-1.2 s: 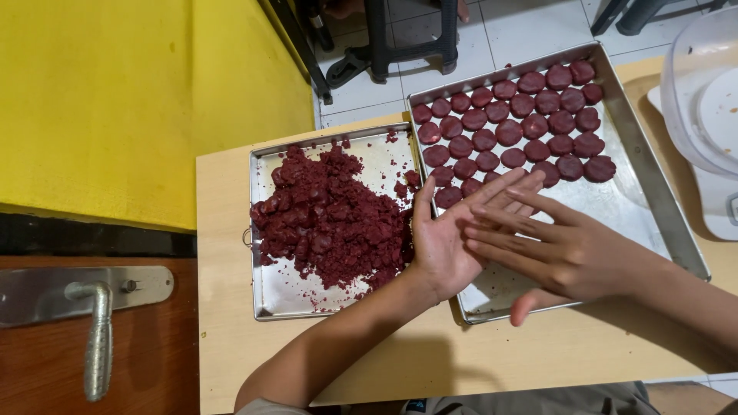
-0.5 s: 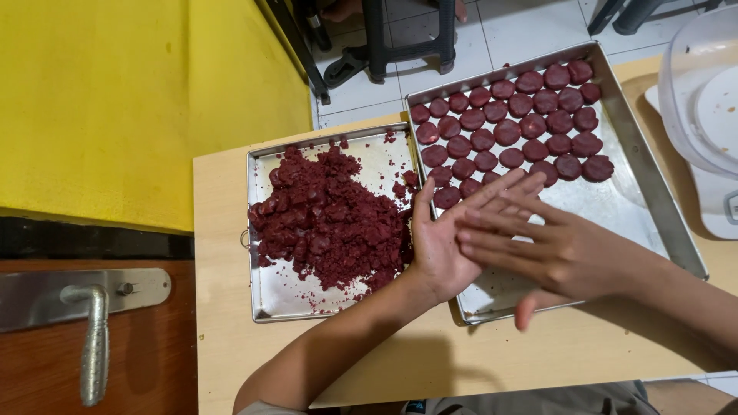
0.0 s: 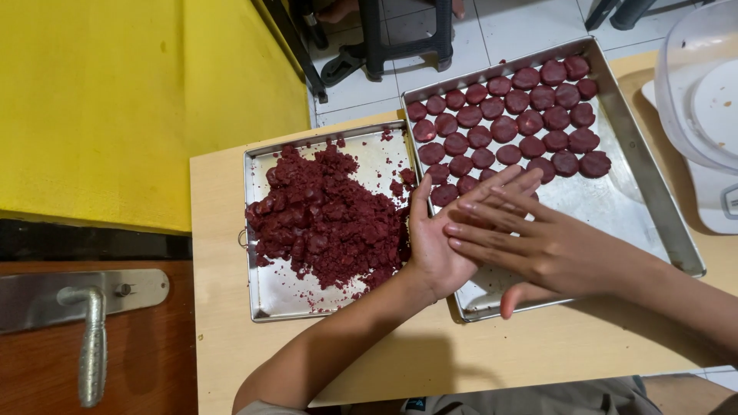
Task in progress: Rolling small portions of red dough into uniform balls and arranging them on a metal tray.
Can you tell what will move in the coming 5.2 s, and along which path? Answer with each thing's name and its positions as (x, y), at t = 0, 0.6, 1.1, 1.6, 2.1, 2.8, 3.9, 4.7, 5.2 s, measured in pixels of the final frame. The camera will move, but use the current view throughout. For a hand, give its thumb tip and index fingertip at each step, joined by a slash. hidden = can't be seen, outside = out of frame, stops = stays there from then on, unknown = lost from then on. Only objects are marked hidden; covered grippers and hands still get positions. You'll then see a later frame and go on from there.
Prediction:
small red dough ball: hidden hidden hidden (475, 214) (471, 218) (466, 224) (469, 247) hidden hidden
left hand: (430, 172)/(519, 169) (428, 171)/(513, 169) (431, 170)/(522, 168) (435, 173)/(501, 183) (433, 173)/(519, 171) (434, 172)/(505, 173) (436, 171)/(522, 167) (436, 172)/(519, 167) (437, 173)/(512, 172)
right hand: (497, 322)/(455, 239) (516, 313)/(465, 224) (517, 335)/(470, 250) (511, 291)/(473, 203) (499, 325)/(459, 244) (502, 291)/(466, 220) (534, 325)/(476, 253) (512, 323)/(458, 239) (503, 321)/(449, 237)

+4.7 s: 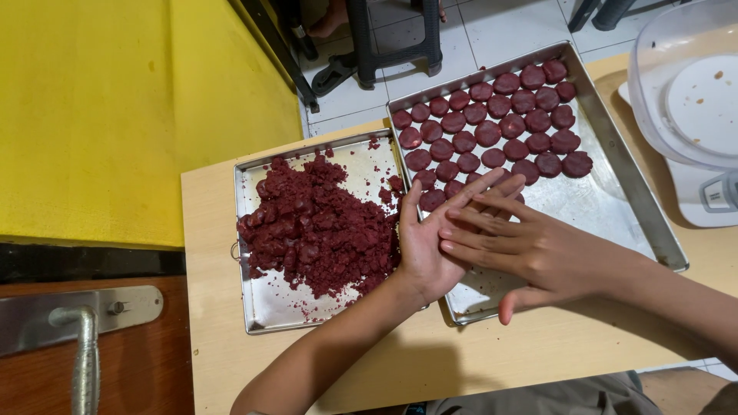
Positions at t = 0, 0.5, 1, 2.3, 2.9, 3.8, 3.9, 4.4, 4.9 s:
small red dough ball: hidden hidden (444, 253) (454, 231) (454, 232) (455, 233) (455, 234) (480, 232) (545, 189)
left hand: (420, 179)/(502, 170) (422, 180)/(495, 176) (420, 178)/(500, 174) (418, 183)/(478, 184) (407, 179)/(468, 155) (395, 177)/(478, 183) (395, 175)/(468, 187) (393, 181)/(475, 163) (397, 187)/(466, 178)
right hand: (500, 325)/(444, 244) (490, 324)/(435, 242) (496, 352)/(447, 262) (467, 284)/(447, 185) (431, 314)/(388, 211) (462, 234)/(437, 156) (469, 232)/(442, 200) (498, 230)/(493, 218) (542, 191)/(550, 180)

